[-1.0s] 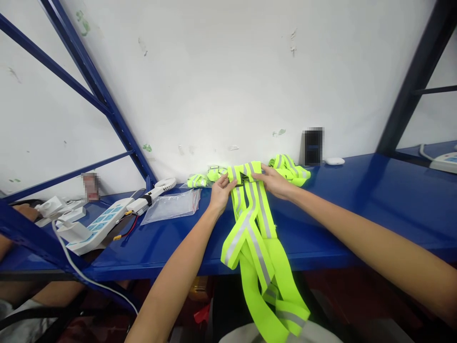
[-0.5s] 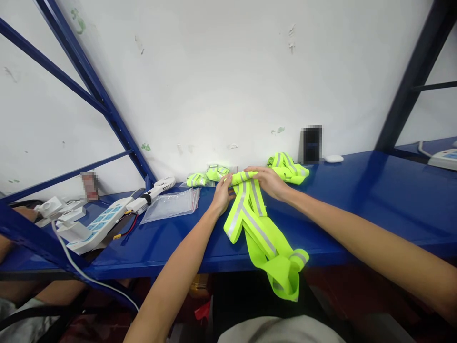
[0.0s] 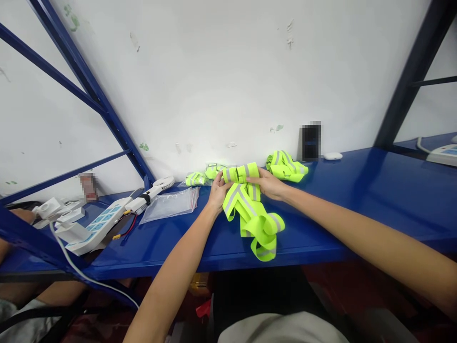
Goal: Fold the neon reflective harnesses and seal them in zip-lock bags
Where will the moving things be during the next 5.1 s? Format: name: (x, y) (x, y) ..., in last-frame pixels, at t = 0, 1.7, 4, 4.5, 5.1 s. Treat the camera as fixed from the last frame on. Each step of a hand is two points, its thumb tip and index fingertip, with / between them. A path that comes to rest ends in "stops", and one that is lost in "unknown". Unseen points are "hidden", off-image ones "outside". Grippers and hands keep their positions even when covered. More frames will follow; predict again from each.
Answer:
neon reflective harness: (250, 202) (243, 192) (234, 181) (245, 179) (242, 182)
left hand: (236, 183)/(228, 170) (229, 170)/(229, 166) (230, 189)/(222, 164) (250, 194)/(232, 167) (242, 181)/(234, 174)
right hand: (245, 179)/(243, 169) (252, 185)/(236, 167) (242, 182)/(240, 159) (253, 180)/(250, 168) (240, 192)/(246, 157)

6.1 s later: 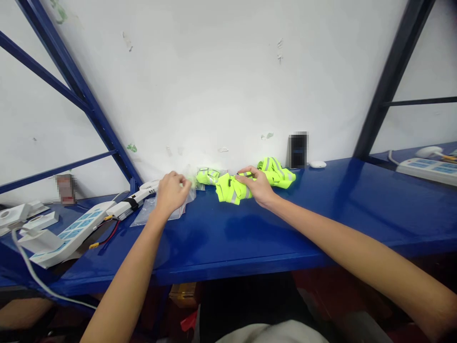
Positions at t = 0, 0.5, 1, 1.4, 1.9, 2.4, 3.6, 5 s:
neon reflective harness: (233, 189) (234, 186) (233, 195) (235, 199) (235, 198) (238, 201) (226, 226) (231, 222)
clear zip-lock bag: (179, 198) (200, 189) (197, 203) (204, 208) (205, 208) (204, 207) (229, 228) (230, 223)
left hand: (186, 182)/(186, 188) (218, 184)/(220, 190) (236, 211)/(226, 180) (247, 212)/(235, 181) (246, 207)/(230, 180) (249, 211)/(235, 189) (238, 194)/(226, 203) (235, 193)/(234, 195)
right hand: (236, 177)/(238, 175) (238, 176)/(241, 175) (235, 184)/(237, 181) (231, 188)/(233, 185) (238, 182)/(241, 186) (240, 179)/(241, 191) (238, 196)/(246, 205) (236, 196)/(236, 197)

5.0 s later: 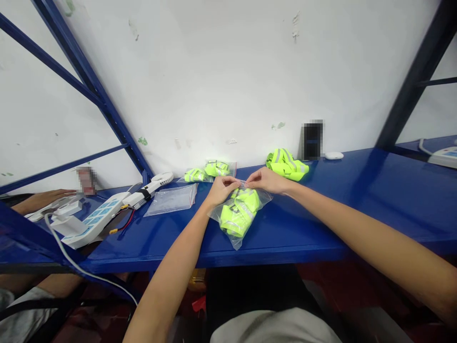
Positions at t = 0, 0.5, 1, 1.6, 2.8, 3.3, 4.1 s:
neon reflective harness: (239, 212) (240, 212) (240, 212) (236, 210) (233, 208) (235, 209) (245, 224)
clear zip-lock bag: (239, 212) (241, 212) (240, 213) (236, 211) (232, 210) (234, 211) (244, 227)
left hand: (243, 184)/(243, 186) (244, 184)/(243, 187) (243, 183)/(242, 187) (235, 183)/(233, 190) (234, 180)/(234, 182) (235, 180)/(236, 182) (246, 197)/(241, 201)
right hand: (244, 187)/(244, 188) (245, 187)/(246, 190) (245, 188)/(247, 190) (244, 190)/(250, 194) (257, 197)/(260, 202) (257, 198)/(264, 201) (252, 198)/(253, 203)

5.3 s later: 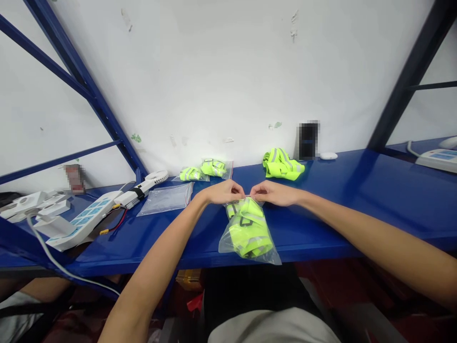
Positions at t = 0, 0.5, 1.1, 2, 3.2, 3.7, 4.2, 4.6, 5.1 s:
neon reflective harness: (250, 228) (247, 205) (242, 167) stops
clear zip-lock bag: (250, 230) (245, 206) (243, 167) stops
neon reflective harness: (283, 166) (283, 166) (280, 166) (248, 196) (242, 194) (255, 189) (233, 206) (241, 203) (257, 227)
left hand: (243, 199)/(243, 204) (224, 173)/(227, 174) (217, 178)/(221, 180) (230, 182)/(236, 177) (218, 174)/(229, 181) (229, 181)/(224, 164) (222, 172)/(220, 171) (236, 188)/(224, 163) (237, 181)/(236, 180)
right hand: (252, 199)/(256, 205) (248, 178)/(251, 182) (282, 168)/(281, 165) (253, 205)/(236, 180) (248, 184)/(251, 186) (257, 168)/(254, 165) (245, 181)/(239, 172) (254, 176)/(251, 168) (259, 161)/(250, 175)

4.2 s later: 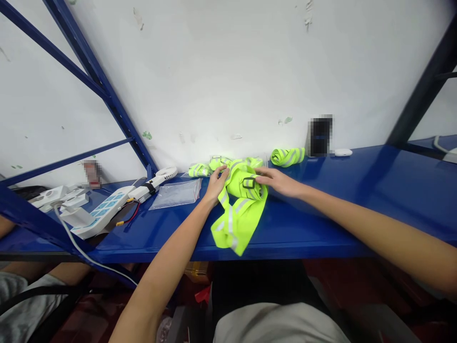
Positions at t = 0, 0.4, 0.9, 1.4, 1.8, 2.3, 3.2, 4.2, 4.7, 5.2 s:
neon reflective harness: (241, 202) (249, 199) (266, 223) (252, 222) (255, 218) (259, 228) (256, 239) (259, 187) (255, 185) (255, 214)
left hand: (230, 168)/(228, 167) (245, 183)/(232, 159) (245, 177)/(244, 176) (225, 163)/(236, 172) (243, 180)/(233, 165) (246, 194)/(249, 173) (246, 181)/(253, 175) (246, 127)/(244, 121) (237, 110)/(229, 102) (248, 174)/(242, 149)
right hand: (254, 177)/(247, 168) (262, 173)/(259, 164) (268, 157)/(259, 171) (254, 192)/(242, 170) (260, 166)/(254, 167) (264, 163)/(264, 174) (255, 183)/(246, 170) (265, 115)/(257, 91) (252, 109)/(243, 85) (255, 161)/(253, 137)

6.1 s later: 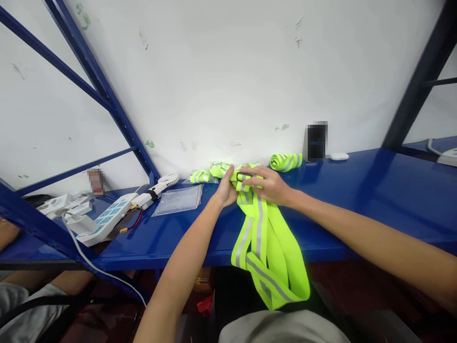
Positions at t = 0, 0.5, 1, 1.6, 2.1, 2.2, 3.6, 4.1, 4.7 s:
neon reflective harness: (264, 229) (254, 212) (244, 197) (249, 189) (248, 172) (248, 172) (250, 177) (248, 181) (245, 181)
left hand: (234, 164)/(248, 166) (245, 180)/(244, 172) (239, 167)/(240, 160) (235, 168)/(244, 163) (242, 178)/(239, 162) (240, 175)/(244, 165) unknown
right hand: (249, 187)/(241, 187) (251, 176)/(254, 150) (248, 176)/(250, 156) (251, 182)/(249, 176) (251, 178)/(248, 163) (253, 178)/(250, 161) (249, 175)/(248, 163) (253, 187)/(245, 177) (249, 182)/(247, 169)

